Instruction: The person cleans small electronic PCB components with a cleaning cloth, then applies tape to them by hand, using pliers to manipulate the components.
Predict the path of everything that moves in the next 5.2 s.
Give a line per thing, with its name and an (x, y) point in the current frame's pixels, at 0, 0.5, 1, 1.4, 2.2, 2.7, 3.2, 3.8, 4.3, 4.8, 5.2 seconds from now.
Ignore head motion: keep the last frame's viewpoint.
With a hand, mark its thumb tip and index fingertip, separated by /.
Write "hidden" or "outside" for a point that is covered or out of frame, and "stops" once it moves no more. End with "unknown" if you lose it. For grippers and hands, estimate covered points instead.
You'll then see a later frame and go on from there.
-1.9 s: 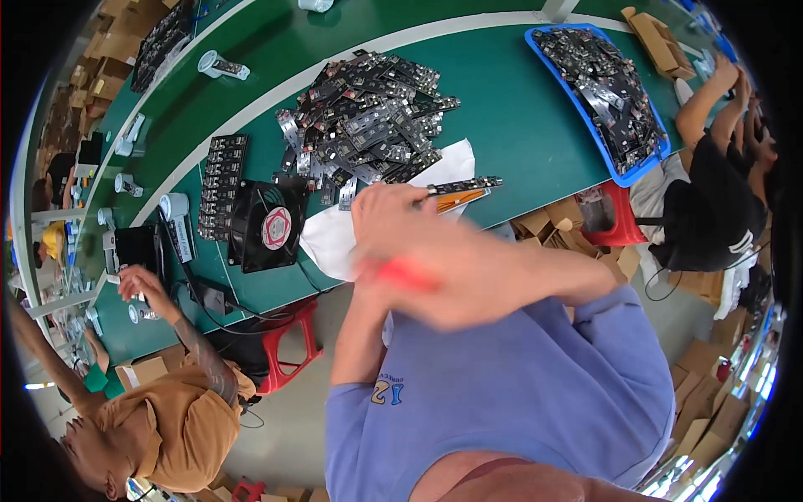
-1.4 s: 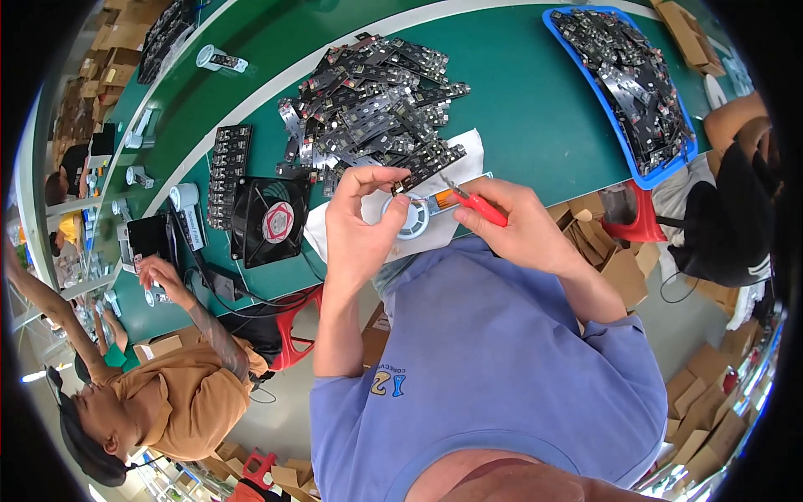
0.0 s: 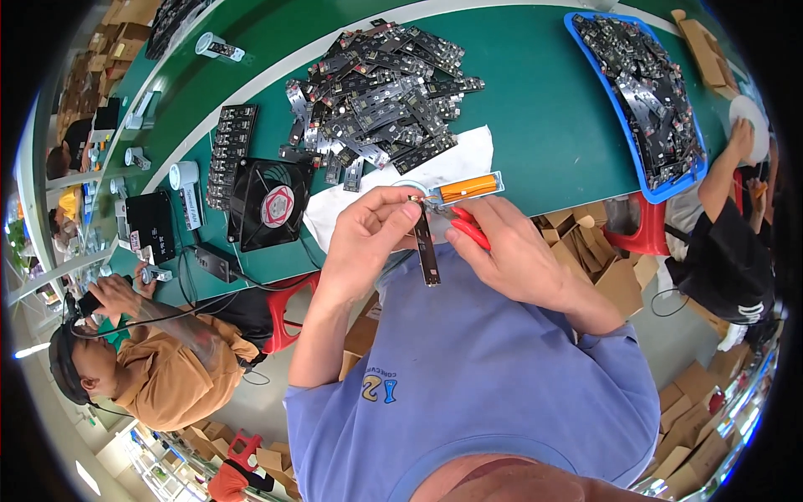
red-handled pliers: (462, 223) (457, 222) (458, 225) (462, 218) (257, 274) (246, 251) stops
narrow black circuit board: (425, 243) (419, 245) (420, 245) (424, 246) (282, 332) (297, 298) (465, 191) (488, 170) (476, 176) stops
light blue handheld fan body: (444, 193) (444, 193) (444, 193) (444, 193) (444, 193) (444, 193) (444, 193) (451, 197) (450, 194) (450, 196) (464, 192)
left hand: (413, 207)/(420, 195) (404, 198)/(419, 199) (410, 202)/(423, 204) (406, 198)/(420, 199) (252, 345)/(244, 329) (262, 312)/(252, 297) (430, 219)/(402, 182) (452, 195)/(448, 187) (455, 192)/(452, 187) stops
right hand: (455, 239)/(457, 206) (449, 238)/(462, 199) (450, 239)/(460, 205) (451, 222)/(454, 229) (280, 282)/(272, 255) (320, 283)/(304, 266) (472, 217)/(452, 186) (489, 177)/(478, 153) (485, 173)/(468, 171) (478, 181)/(464, 172) (476, 189)/(469, 173)

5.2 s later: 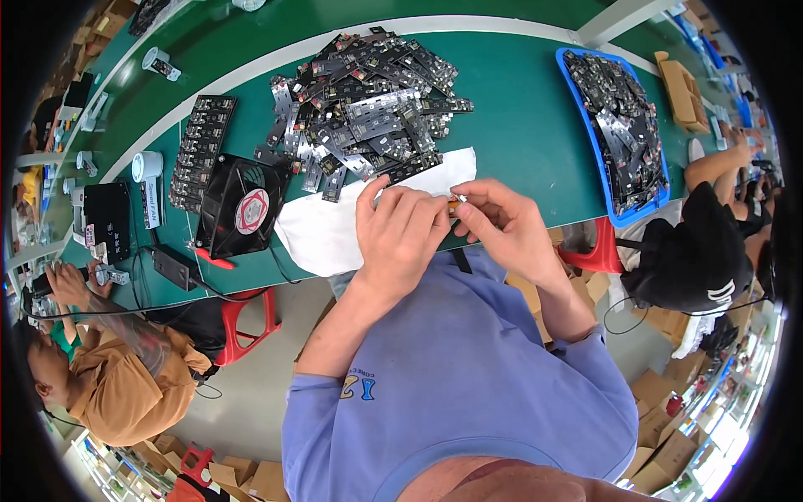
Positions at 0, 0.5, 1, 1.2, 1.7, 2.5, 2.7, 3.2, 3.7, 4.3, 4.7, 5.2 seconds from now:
narrow black circuit board: (458, 201) (458, 200) (457, 196) (456, 196) (455, 201) (467, 212) (468, 212) (483, 196) (455, 207) stops

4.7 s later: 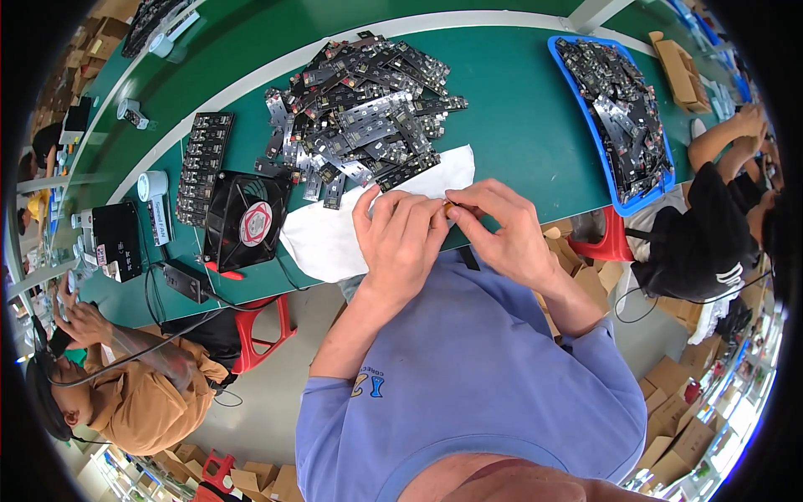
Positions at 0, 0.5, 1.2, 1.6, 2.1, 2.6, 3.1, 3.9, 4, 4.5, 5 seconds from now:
narrow black circuit board: (457, 206) (458, 201) (474, 207) (471, 196) (459, 194) (469, 199) (441, 193) (437, 201) (431, 200) (428, 206) (422, 77)
light blue handheld fan body: hidden hidden (440, 207) (438, 197) (437, 205) (422, 205) (415, 205) (419, 210) (417, 210) (415, 215) (369, 67)
left hand: (437, 210)/(438, 205) (436, 206)/(436, 200) (432, 207)/(433, 200) (424, 203)/(424, 197) (417, 211)/(420, 202) (411, 227)/(424, 209) (410, 222)/(418, 200) (413, 226)/(416, 200) (416, 222)/(412, 188) (415, 219)/(414, 199) (399, 255)/(402, 244)
right hand: (456, 212)/(451, 195) (453, 211)/(449, 194) (453, 211)/(451, 187) (465, 186)/(465, 196) (463, 194)/(460, 200) (456, 211)/(454, 192) (457, 211)/(449, 190) (460, 215)/(448, 197) (459, 216)/(443, 196) (444, 217)/(428, 197) (424, 95)/(414, 73)

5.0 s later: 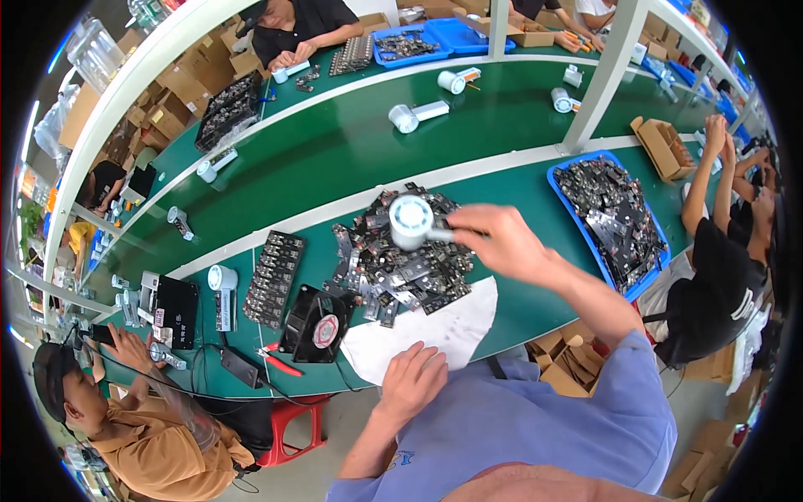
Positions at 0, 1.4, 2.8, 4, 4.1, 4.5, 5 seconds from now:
narrow black circuit board: (459, 235) (326, 159) stops
light blue handheld fan body: (427, 226) (316, 159) stops
light blue handheld fan body: (415, 115) (414, 117) (453, 328) stops
narrow black circuit board: hidden hidden (469, 297) (463, 305) (463, 305) (462, 318) (462, 318)
left hand: (439, 366)/(442, 355) (441, 360)/(436, 349) (449, 336)/(449, 329) (450, 332)/(450, 326) stops
right hand: (459, 239)/(451, 221) (440, 135)/(446, 121) (471, 302)/(458, 293) (466, 315)/(459, 299) (466, 317)/(458, 302) (462, 327)/(455, 317) (466, 327)/(457, 315)

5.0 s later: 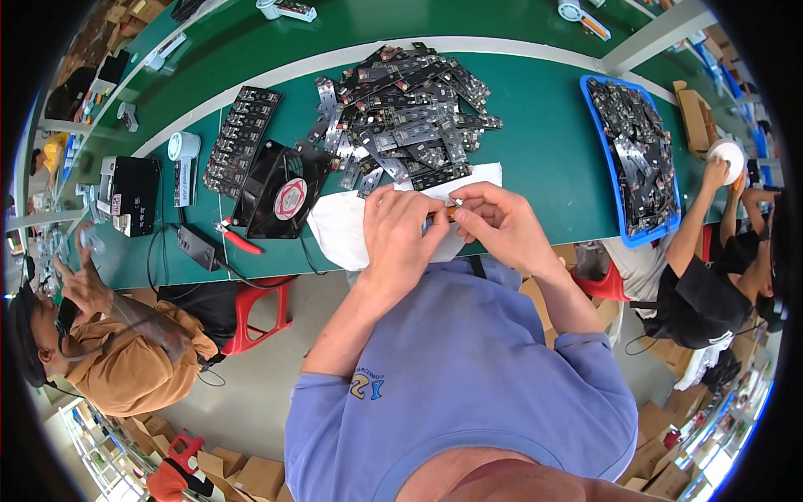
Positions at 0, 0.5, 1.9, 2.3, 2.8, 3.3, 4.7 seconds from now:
narrow black circuit board: (455, 203) (457, 206) (465, 215) (474, 214) (462, 195) (459, 214) (467, 226)
left hand: (439, 212)/(437, 210) (440, 212)/(439, 208) (440, 211)/(441, 208) (448, 214)/(447, 208) (437, 228)/(445, 214) stops
right hand: (458, 216)/(450, 199) (458, 218)/(452, 199) (454, 215)/(455, 202) (459, 212)/(459, 202) (452, 198)/(452, 182) (457, 221)/(449, 207) (457, 225)/(453, 210)

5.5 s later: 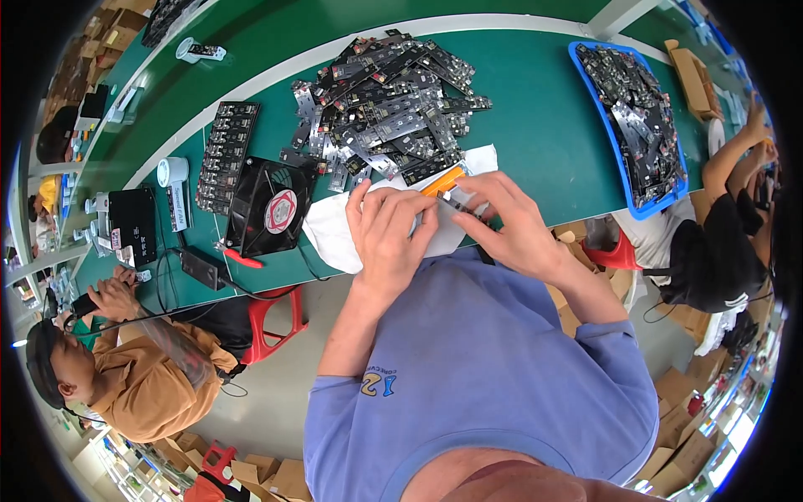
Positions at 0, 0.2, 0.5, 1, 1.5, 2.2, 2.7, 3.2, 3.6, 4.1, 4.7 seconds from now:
light blue handheld fan body: (432, 191) (433, 193) (429, 195) (414, 213) (418, 216) outside outside stops
narrow black circuit board: (459, 205) (461, 208) (456, 197) (427, 204) (434, 205) outside outside stops
light blue handheld fan body: outside outside outside outside outside outside outside outside (455, 231) (446, 226) (465, 219)
narrow black circuit board: hidden hidden hidden hidden hidden hidden hidden hidden hidden (391, 50) (462, 183)
left hand: (426, 207)/(427, 202) (429, 208)/(429, 202) (418, 215)/(418, 207) (422, 222)/(410, 190) (421, 221)/(418, 207) (415, 240)/(408, 228) (412, 243)/(407, 232) (409, 241)/(398, 226) (433, 245)/(423, 205) (427, 240)/(429, 224) (450, 222)/(452, 215)
right hand: (459, 217)/(456, 191) (462, 225)/(456, 205) (464, 213)/(459, 189) (454, 216)/(439, 200) (456, 216)/(433, 202) (333, 5)/(330, 0) outside outside/(481, 0) (469, 187)/(464, 184) (403, 60)/(392, 52) (470, 183)/(452, 178)

